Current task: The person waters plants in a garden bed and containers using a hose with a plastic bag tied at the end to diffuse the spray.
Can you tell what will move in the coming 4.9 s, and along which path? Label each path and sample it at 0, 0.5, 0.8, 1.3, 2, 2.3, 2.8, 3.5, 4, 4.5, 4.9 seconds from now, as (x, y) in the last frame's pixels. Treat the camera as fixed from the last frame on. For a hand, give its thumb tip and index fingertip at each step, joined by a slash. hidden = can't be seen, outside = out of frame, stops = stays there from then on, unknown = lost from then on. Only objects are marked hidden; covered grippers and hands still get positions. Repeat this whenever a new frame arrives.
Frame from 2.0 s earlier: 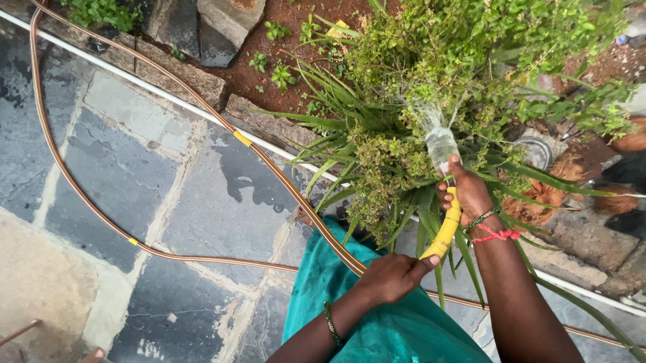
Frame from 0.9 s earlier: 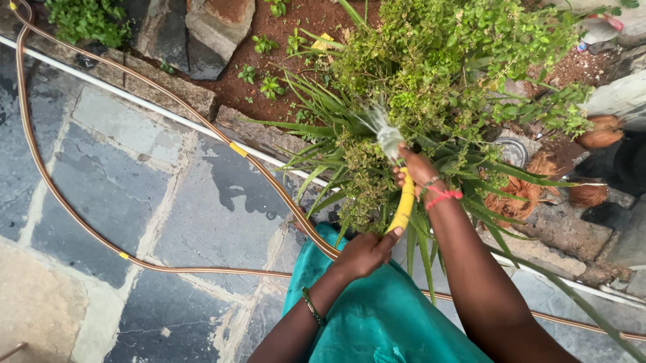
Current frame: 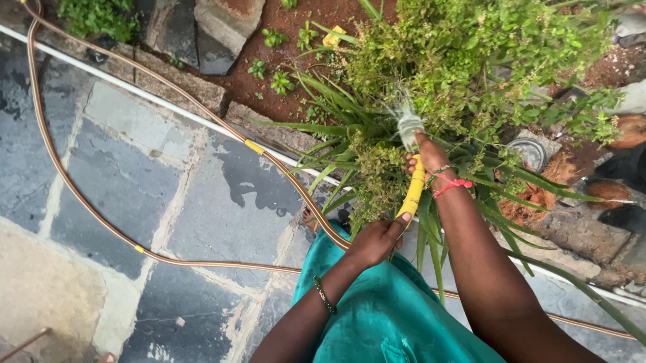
brown garden hose with yellow end and clear plastic sprinkler: (415, 189) (419, 188) (428, 192) (429, 199) (423, 189) (429, 194) (465, 208) (449, 191) (447, 198) (447, 203) (452, 200)
left hand: (407, 216)/(396, 249) (411, 216)/(399, 248) (415, 221)/(402, 247) (418, 232)/(404, 251) (415, 222)/(406, 252) (427, 228)/(418, 252) (442, 242)/(426, 242) (441, 215)/(435, 221) (444, 216)/(433, 239) (448, 223)/(429, 244) (453, 223)/(438, 248)
right hand: (419, 132)/(411, 142) (424, 127)/(416, 134) (452, 128)/(437, 142) (443, 130)/(433, 145) (427, 131)/(418, 142) (421, 137)/(416, 146) (492, 140)/(473, 149) (462, 119)/(449, 129) (457, 127)/(450, 137) (452, 133)/(442, 147) (452, 127)/(441, 146)

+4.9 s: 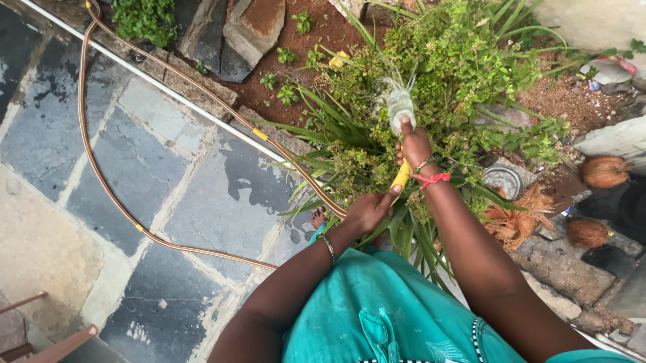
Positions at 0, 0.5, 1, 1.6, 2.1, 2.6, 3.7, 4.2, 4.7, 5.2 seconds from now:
brown garden hose with yellow end and clear plastic sprinkler: (402, 176) (395, 168) (395, 174) (376, 169) (358, 143) (343, 122) (348, 133) (369, 138) (380, 140) (380, 132)
left hand: (396, 189)/(388, 217) (393, 171)/(400, 187) (394, 185)/(392, 206) (375, 179)/(372, 209) (357, 152)/(362, 185) (343, 128)/(352, 162) (347, 139)/(358, 170) (366, 147)/(363, 178) (375, 149)/(363, 174) (373, 148)/(370, 172)
right hand: (406, 117)/(399, 135) (388, 104)/(393, 118) (390, 122)/(390, 142) (375, 119)/(372, 138) (347, 96)/(347, 112) (329, 72)/(330, 88) (324, 91)/(333, 107) (376, 85)/(376, 99) (406, 93)/(405, 108) (389, 82)/(394, 89)

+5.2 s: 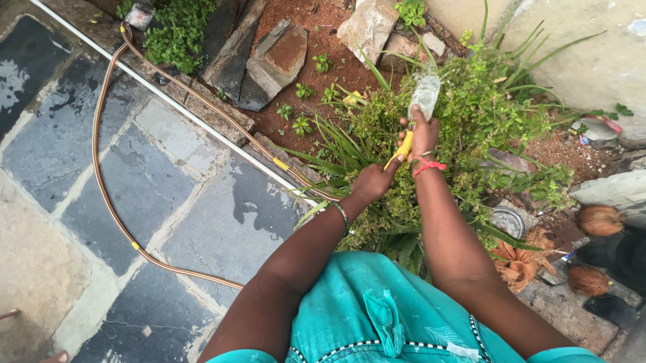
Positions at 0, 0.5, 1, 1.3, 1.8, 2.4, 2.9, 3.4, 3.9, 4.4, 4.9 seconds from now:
brown garden hose with yellow end and clear plastic sprinkler: (405, 147) (413, 161) (428, 176) (426, 178) (424, 179) (423, 181) (422, 185) (420, 181) (420, 182) (425, 191) (428, 193)
left hand: (400, 158)/(392, 182) (409, 172)/(392, 193) (424, 189)/(408, 211) (422, 192)/(404, 215) (420, 192)/(405, 215) (417, 191)/(402, 217) (417, 194)/(402, 220) (415, 192)/(402, 218) (417, 193)/(404, 222) (425, 202)/(410, 226) (426, 204)/(411, 232)
right hand: (416, 106)/(418, 114) (438, 114)/(423, 119) (444, 128)/(435, 135) (442, 132)/(433, 137) (440, 133)/(431, 138) (443, 143)/(435, 150) (436, 145)/(425, 152) (424, 135)/(422, 155) (417, 137)/(415, 146) (411, 147)/(410, 154) (411, 150)/(412, 161)

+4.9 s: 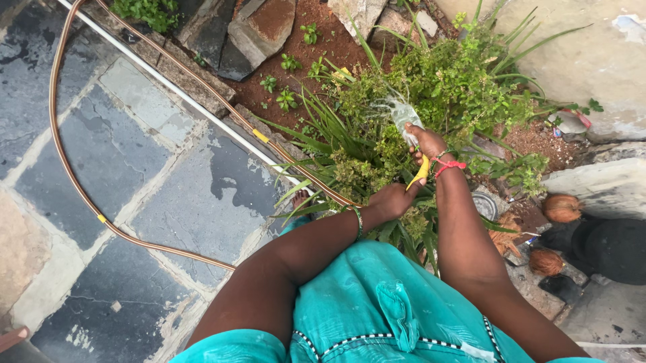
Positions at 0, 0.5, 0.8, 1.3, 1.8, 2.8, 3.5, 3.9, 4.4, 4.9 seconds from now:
brown garden hose with yellow end and clear plastic sprinkler: (423, 170) (426, 171) (426, 171) (418, 157) (421, 168) (419, 167) (419, 167) (420, 165) stops
left hand: (423, 181)/(404, 208) (425, 182)/(405, 208) (425, 182)/(404, 205) (422, 165)/(414, 191) (424, 177)/(410, 202) (421, 177)/(406, 204) (423, 176)/(406, 202) (423, 174)/(407, 195) (426, 173)/(407, 193) (422, 173)/(403, 190)
right hand: (408, 126)/(407, 138) (414, 126)/(413, 137) (422, 121)/(417, 132) (394, 109)/(400, 123) (405, 121)/(410, 134) (405, 119)/(408, 139) (401, 121)/(403, 135) (413, 110)/(411, 123) (448, 110)/(440, 121) (447, 118)/(436, 132)

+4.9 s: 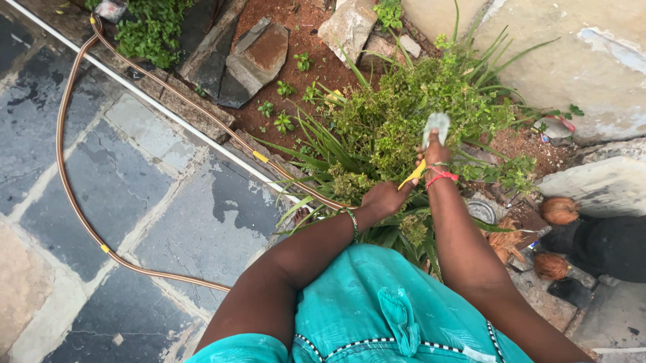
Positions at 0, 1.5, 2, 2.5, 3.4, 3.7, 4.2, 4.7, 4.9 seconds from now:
brown garden hose with yellow end and clear plastic sprinkler: (417, 172) (417, 168) (431, 143) (413, 172) (412, 172) (415, 174) stops
left hand: (414, 181)/(398, 200) (414, 177)/(401, 205) (426, 151)/(411, 184) (414, 175)/(397, 203) (413, 179)/(401, 209) (417, 186)/(399, 205) (418, 186)/(399, 209) (416, 184)/(397, 206) (418, 185)/(398, 202)
right hand: (435, 129)/(426, 143) (439, 124)/(426, 125) (463, 97)/(450, 99) (441, 138)/(431, 144) (421, 128)/(412, 141) (415, 127)/(409, 141) (429, 125)/(421, 134) (443, 124)/(434, 133) (441, 126)/(432, 135)

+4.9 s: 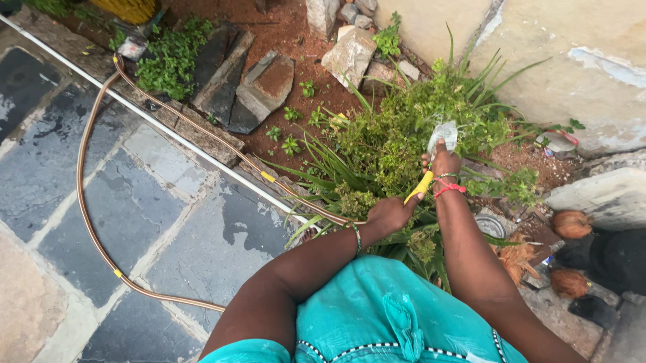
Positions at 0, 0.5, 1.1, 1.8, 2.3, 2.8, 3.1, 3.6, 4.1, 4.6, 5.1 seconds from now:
left hand: (421, 194)/(403, 213) (418, 193)/(400, 216) (417, 194)/(406, 216) (420, 198)/(404, 219) (421, 195)/(407, 218) (420, 200)/(407, 231) (418, 194)/(407, 223) (421, 196)/(407, 222) (425, 200)/(411, 216) (425, 200)/(408, 221) (423, 202)/(407, 226)
right hand: (441, 138)/(433, 146) (433, 136)/(427, 146) (434, 135)/(415, 137) (433, 138)/(424, 141) (450, 133)/(439, 138) (433, 148)/(425, 156) (430, 134)/(420, 142) (423, 135)/(413, 144) (438, 140)/(431, 150) (445, 141)/(438, 152) (437, 142)/(429, 153)

